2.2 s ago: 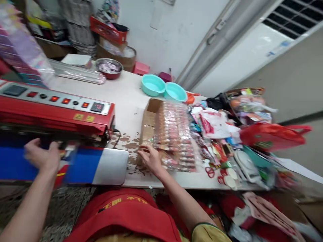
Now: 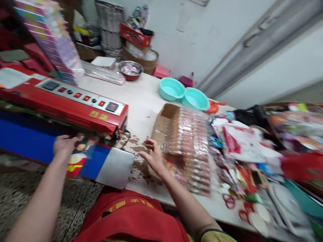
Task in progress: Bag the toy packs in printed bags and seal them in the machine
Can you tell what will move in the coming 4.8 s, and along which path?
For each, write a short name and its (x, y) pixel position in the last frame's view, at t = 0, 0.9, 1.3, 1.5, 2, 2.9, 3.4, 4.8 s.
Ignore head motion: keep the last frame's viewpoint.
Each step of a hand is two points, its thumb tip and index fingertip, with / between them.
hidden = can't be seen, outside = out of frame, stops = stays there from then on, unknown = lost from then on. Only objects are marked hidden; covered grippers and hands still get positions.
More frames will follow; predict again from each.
clear bag of fast-food toys: (80, 157) outside outside outside hidden hidden hidden hidden
clear bag of fast-food toys: hidden (177, 213) (95, 176) (90, 171) (82, 152) outside outside hidden
clear bag of fast-food toys: hidden hidden hidden hidden hidden (164, 151) (123, 168) (86, 159)
left hand: (79, 138)/(67, 137) (157, 137)/(151, 127) (116, 138)/(114, 142) (111, 139)/(109, 141) (83, 136)/(67, 132) (151, 141)/(146, 129) (128, 147)/(129, 140) (88, 138)/(83, 136)
right hand: (141, 151)/(148, 141) (174, 141)/(175, 141) (122, 146)/(126, 144) (118, 141)/(123, 139) (167, 144)/(173, 138) (180, 139)/(180, 140) (134, 146)/(136, 146) (133, 139)/(137, 136)

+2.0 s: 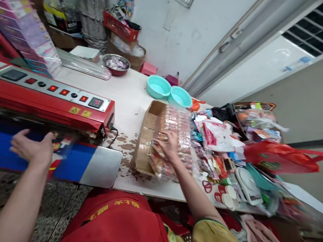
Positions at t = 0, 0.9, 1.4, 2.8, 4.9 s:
clear bag of fast-food toys: (58, 154) outside outside hidden hidden
clear bag of fast-food toys: hidden (150, 146) (108, 167) (64, 162) hidden
left hand: (59, 136)/(37, 131) (137, 136)/(132, 125) (113, 144)/(114, 137) (66, 137)/(59, 136) unknown
right hand: (154, 139)/(159, 133) (165, 133)/(165, 134) (120, 143)/(122, 143) (118, 136)/(123, 132) (137, 137)/(141, 131)

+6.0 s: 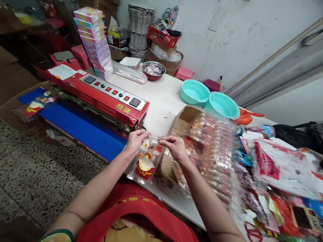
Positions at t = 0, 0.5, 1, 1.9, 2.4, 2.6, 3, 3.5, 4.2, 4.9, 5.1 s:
clear bag of fast-food toys: (147, 160) (114, 147) (94, 131) (37, 107) (37, 107) hidden hidden hidden hidden hidden hidden
clear bag of fast-food toys: hidden hidden (208, 124) (152, 154) (132, 160) (130, 158) (117, 147) (88, 128) (88, 128) hidden hidden
clear bag of fast-food toys: hidden hidden hidden hidden hidden hidden hidden (205, 123) (177, 139) (132, 161) (129, 160)
left hand: (151, 132)/(149, 134) (124, 133)/(121, 133) (109, 125)/(102, 121) (154, 129)/(153, 128) (136, 131)/(134, 135) (134, 130)/(131, 132) (119, 131)/(117, 130) (111, 133)/(106, 131) (165, 128)/(161, 120) (134, 134)/(132, 135) (132, 132)/(129, 134)
right hand: (158, 141)/(160, 140) (132, 131)/(138, 131) (213, 128)/(216, 125) (166, 137)/(166, 138) (144, 139)/(148, 141) (141, 136)/(144, 135) (137, 127)/(140, 130) (216, 123)/(216, 122) (199, 125)/(199, 124) (141, 138)/(144, 139) (139, 137)/(143, 137)

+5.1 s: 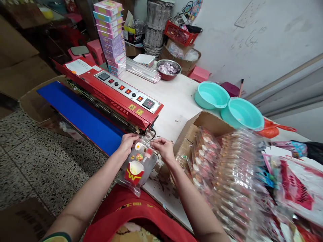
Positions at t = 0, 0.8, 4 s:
clear bag of fast-food toys: (137, 165) (104, 135) hidden
left hand: (142, 135)/(139, 136) (124, 127)/(117, 121) (167, 177)/(171, 165)
right hand: (150, 142)/(153, 142) (191, 189)/(191, 190) (218, 167)/(214, 158)

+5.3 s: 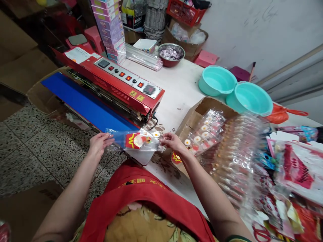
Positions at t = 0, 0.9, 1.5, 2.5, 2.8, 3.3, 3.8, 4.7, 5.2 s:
clear bag of fast-food toys: (138, 141) (140, 140) (138, 140) (135, 141) (136, 140) (140, 140) (142, 139) (139, 148) (135, 136)
left hand: (110, 134)/(109, 134) (139, 151)/(140, 137) (139, 150)/(141, 137) (139, 151)/(141, 137) (139, 151)/(141, 137) (140, 149)/(141, 136) (140, 140)/(141, 140) (146, 129)/(145, 128) (139, 122)/(136, 122)
right hand: (158, 139)/(162, 137) (158, 141)/(158, 141) (164, 137)/(163, 135) (144, 143)/(144, 138) (157, 147)/(157, 142) (155, 144)/(155, 140) (154, 147)/(160, 136) (152, 134)/(153, 137) (147, 122)/(152, 122)

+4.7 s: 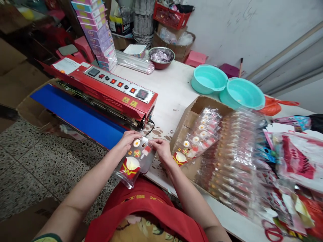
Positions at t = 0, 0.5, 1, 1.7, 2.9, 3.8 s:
clear bag of fast-food toys: (134, 161) (129, 147) (108, 128) (84, 110) hidden hidden
clear bag of fast-food toys: (184, 153) (184, 153) (186, 153) (204, 149) (133, 149) (132, 149)
left hand: (143, 136)/(141, 135) (135, 129)/(132, 128) (113, 116)/(105, 111) (187, 146)/(185, 130) (148, 149)/(149, 147) (148, 149)/(146, 148)
right hand: (149, 141)/(151, 143) (143, 128)/(149, 127) (193, 144)/(200, 139) (243, 144)/(243, 149) (154, 151)/(152, 147) (151, 147)/(148, 147)

